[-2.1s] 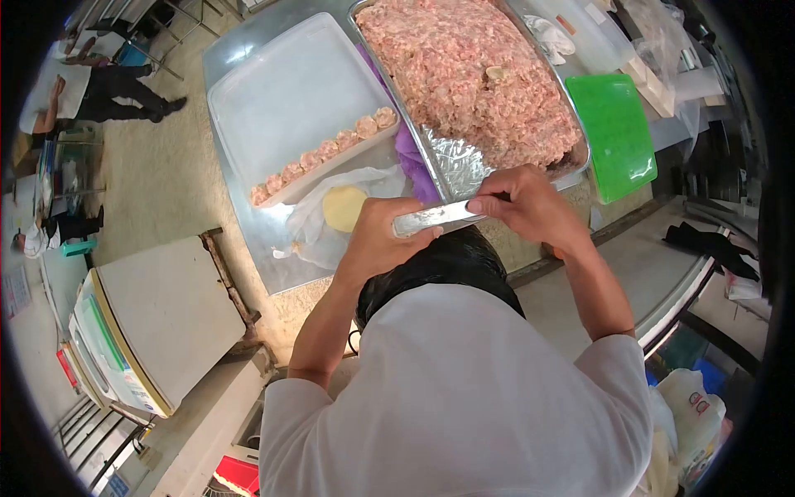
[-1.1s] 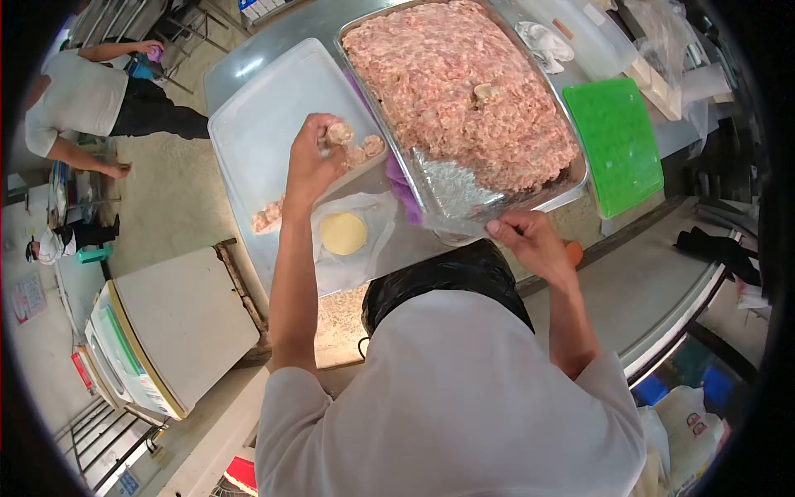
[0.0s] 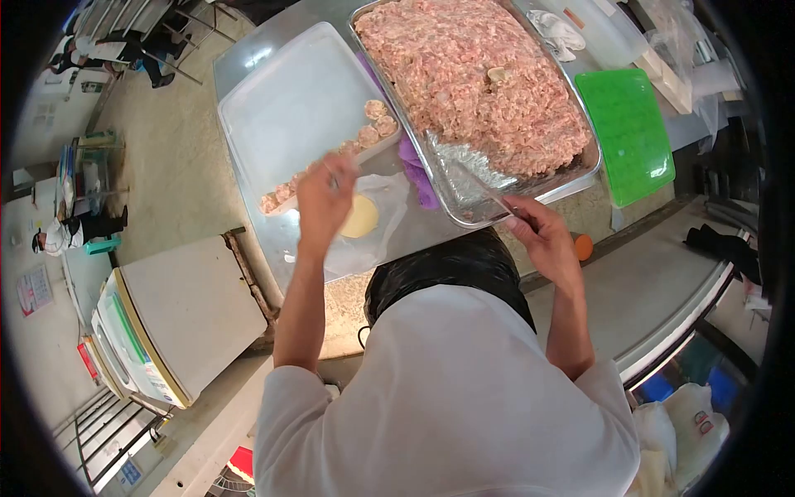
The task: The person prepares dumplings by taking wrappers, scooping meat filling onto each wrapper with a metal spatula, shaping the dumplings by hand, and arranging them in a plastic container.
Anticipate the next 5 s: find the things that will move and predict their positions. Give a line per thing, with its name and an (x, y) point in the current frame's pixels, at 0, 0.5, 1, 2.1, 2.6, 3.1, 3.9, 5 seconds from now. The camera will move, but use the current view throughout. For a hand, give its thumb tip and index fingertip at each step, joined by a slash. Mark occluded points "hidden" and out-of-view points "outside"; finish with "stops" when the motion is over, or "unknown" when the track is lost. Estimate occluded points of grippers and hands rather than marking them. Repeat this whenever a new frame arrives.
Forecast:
metal spatula: (489, 193) (396, 215) (382, 220) (454, 146) (493, 166) (484, 170) (464, 157) (466, 147)
dumpling wrapper / meat dumpling: (358, 216) (352, 215) (289, 234) (356, 209) (380, 171) (375, 185) (373, 189) (357, 190)
left hand: (354, 175)/(346, 163) (354, 216)/(352, 212) (277, 225)/(270, 217) (340, 201)/(349, 179) (362, 161)/(372, 143) (356, 177)/(367, 161) (356, 178)/(365, 160) (325, 172)/(348, 161)
right hand: (508, 218)/(502, 203) (414, 237)/(422, 244) (411, 233)/(403, 227) (472, 156)/(463, 146) (511, 178)/(503, 171) (499, 188)/(490, 181) (477, 169)/(475, 167) (493, 164)/(484, 155)

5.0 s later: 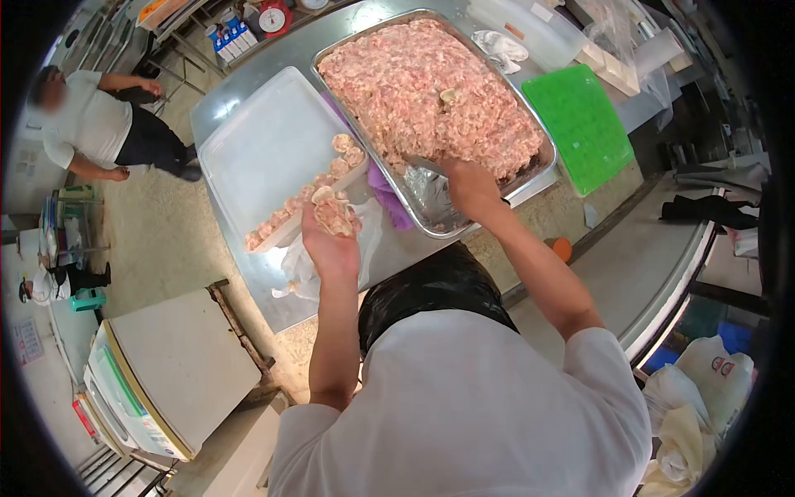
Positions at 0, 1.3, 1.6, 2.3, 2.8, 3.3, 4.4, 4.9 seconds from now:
metal spatula: (429, 165) (420, 231) (418, 244) (420, 170) (418, 166) (430, 212) stops
dumpling wrapper / meat dumpling: (334, 214) (379, 246) (383, 262) (358, 249) (369, 226) (377, 230) (377, 248) (366, 253)
left hand: (303, 202)/(324, 190) (379, 248)/(380, 233) (410, 282)/(405, 262) (386, 257)/(378, 247) (402, 234)/(388, 225) (409, 253)/(395, 218) (414, 264)/(396, 235) (398, 256)/(384, 253)
right hand: (456, 177)/(446, 170) (449, 218)/(448, 210) (445, 226)/(448, 217) (453, 181)/(447, 181) (442, 176)/(444, 176) (460, 205)/(457, 208) (461, 210)/(475, 215) (454, 207)/(454, 203)

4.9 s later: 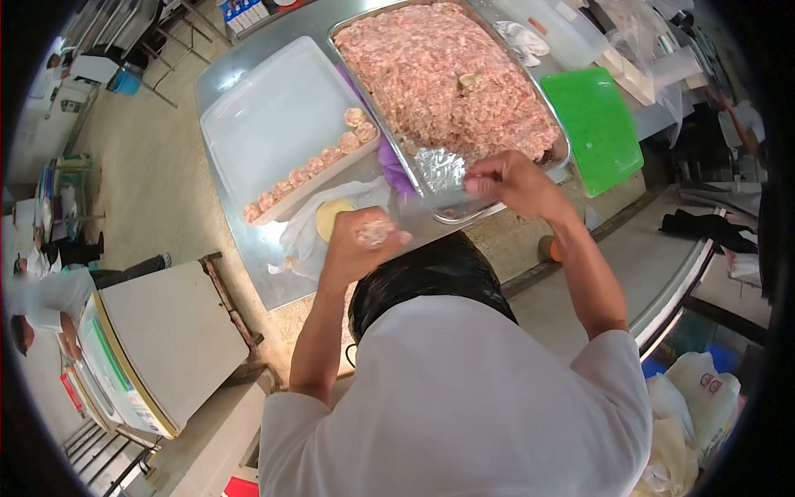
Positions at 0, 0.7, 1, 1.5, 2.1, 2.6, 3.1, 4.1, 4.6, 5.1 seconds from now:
metal spatula: (447, 196) (443, 175) (424, 212) (418, 219) (435, 188) (445, 176) (448, 141) (458, 178) (465, 173) (398, 220)
dumpling wrapper / meat dumpling: (374, 232) (367, 219) (385, 225) (381, 231) (380, 211) (376, 193) (365, 192) (341, 96) (344, 103) (344, 103)
left hand: (408, 238)/(393, 234) (404, 226)/(388, 214) (427, 240)/(409, 221) (413, 239)/(402, 228) (415, 232)/(397, 202) (414, 211)/(396, 190) (367, 180)/(388, 190) (338, 109)/(342, 87) (330, 108)/(332, 83) (348, 224)/(340, 223)
right hand: (469, 193)/(469, 188) (471, 188)/(481, 204) (457, 204)/(463, 204) (450, 208)/(463, 206) (468, 178)/(484, 190) (474, 167)/(494, 179) (477, 153)/(474, 147) (485, 202)/(482, 205) (487, 201)/(479, 199) (423, 236)/(422, 245)

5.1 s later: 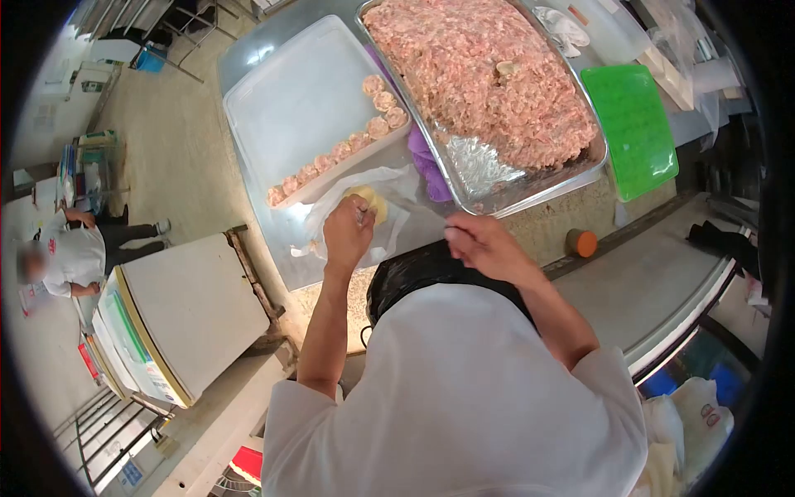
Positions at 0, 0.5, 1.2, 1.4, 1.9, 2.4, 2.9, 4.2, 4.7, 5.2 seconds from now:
metal spatula: (425, 214) (370, 199) (604, 151) (616, 139) (602, 152) (588, 158) (536, 182) (504, 102) (495, 93) (492, 163)
dumpling wrapper / meat dumpling: (365, 205) (350, 212) (376, 210) (394, 210) (432, 217) (474, 191) (461, 143) (420, 164) (410, 172) (411, 153)
left hand: (374, 211)/(366, 209) (331, 209)/(337, 203) (359, 202)/(363, 183) (384, 206)/(387, 187) (418, 215)/(423, 188) (453, 186)/(453, 163) (413, 135)/(441, 117) (373, 149)/(403, 133) (367, 160)/(395, 148) (366, 138)/(390, 122)
right hand: (450, 232)/(448, 241) (383, 214)/(379, 220) (631, 164)/(623, 160) (642, 154)/(632, 149) (621, 158)/(618, 160) (604, 166)/(604, 170) (549, 196)/(542, 172) (532, 121)/(525, 116) (523, 109)/(514, 102) (513, 172)/(496, 157)

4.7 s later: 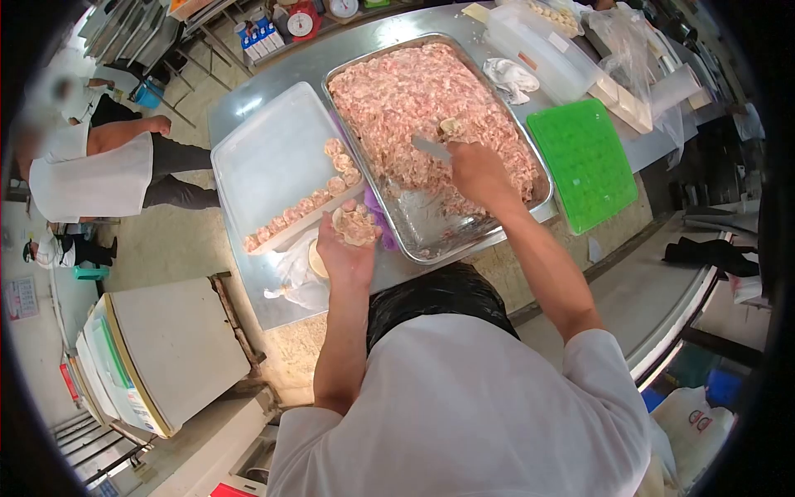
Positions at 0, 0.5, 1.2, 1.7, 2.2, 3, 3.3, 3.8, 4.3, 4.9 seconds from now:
metal spatula: (435, 149) (423, 213) (430, 227) (438, 240) (434, 236) (436, 233) (446, 208) (422, 233) (438, 205) (453, 219)
dumpling wrapper / meat dumpling: (355, 224) (353, 208) (386, 243) (392, 261) (388, 251) (387, 250) (384, 238) (387, 245) (377, 227) (319, 177)
left hand: (324, 214)/(346, 203) (320, 196)/(340, 182) (389, 250)/(395, 225) (421, 273)/(412, 264) (425, 261)/(414, 236) (421, 256)/(409, 247) (422, 254)/(405, 222) (421, 250)/(410, 242) (409, 247)/(396, 221) (327, 198)/(330, 169)
right hand: (460, 161)/(453, 155) (442, 218)/(427, 207) (459, 219)/(457, 211) (466, 229)/(480, 225) (468, 225)/(486, 230) (467, 223)/(479, 224) (471, 204)/(490, 212) (451, 219)/(466, 220) (466, 197)/(485, 209) (475, 220)/(492, 238)

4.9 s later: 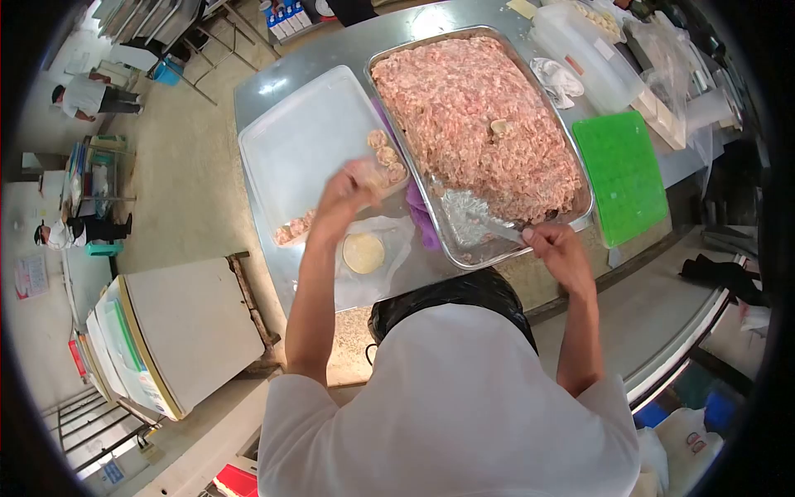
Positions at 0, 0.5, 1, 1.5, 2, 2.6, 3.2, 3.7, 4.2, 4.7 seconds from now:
metal spatula: (502, 229) (486, 265) (491, 251) (419, 265) (549, 187) (554, 163) (542, 193) (564, 190) (543, 195) (514, 227)
dumpling wrapper / meat dumpling: (364, 173) (367, 123) stops
round dumpling wrapper: (363, 252) (363, 252) (363, 252) (362, 251) (319, 255) (396, 230) (446, 205) (442, 182) (426, 210) (456, 199)
left hand: (372, 195)/(375, 164) (365, 134)/(366, 110) (351, 210)/(347, 197) (364, 258)/(361, 249) (302, 247)/(309, 235) (378, 223)/(373, 207) (428, 192)/(441, 179) (423, 164)/(437, 152) (395, 195)/(417, 187) (419, 180)/(446, 173)
right hand: (524, 232)/(538, 251) (511, 269)/(514, 284) (504, 274)/(507, 266) (437, 286)/(439, 294) (573, 226)/(567, 206) (569, 184)/(562, 176) (551, 214)/(545, 209) (582, 222)/(571, 205) (558, 210)/(550, 207) (536, 245)/(529, 229)

